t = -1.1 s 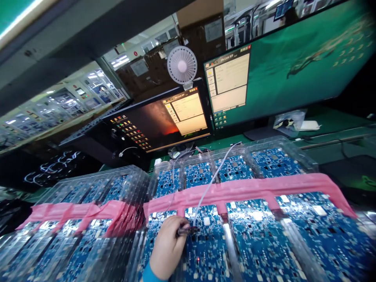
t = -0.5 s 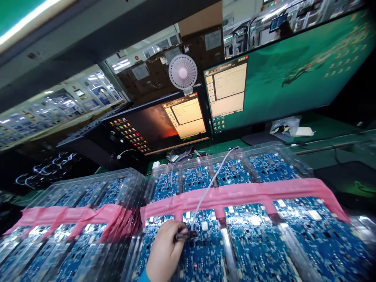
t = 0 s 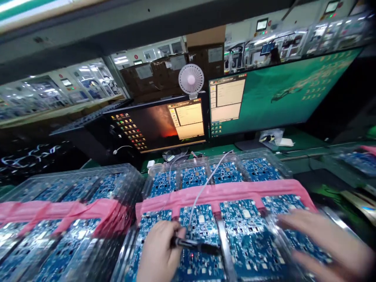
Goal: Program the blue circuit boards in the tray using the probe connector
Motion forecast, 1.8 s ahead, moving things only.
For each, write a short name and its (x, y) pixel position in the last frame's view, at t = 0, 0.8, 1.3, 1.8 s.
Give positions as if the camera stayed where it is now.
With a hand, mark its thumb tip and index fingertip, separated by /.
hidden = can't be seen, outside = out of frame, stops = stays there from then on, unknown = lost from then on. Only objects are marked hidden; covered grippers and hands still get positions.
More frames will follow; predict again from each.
black marker pen: (196, 246) (213, 239) (222, 235) (222, 230)
left hand: (184, 233)/(185, 238) outside outside outside
right hand: (284, 272)/(269, 236) outside (209, 231)/(204, 225) (211, 225)/(206, 224)

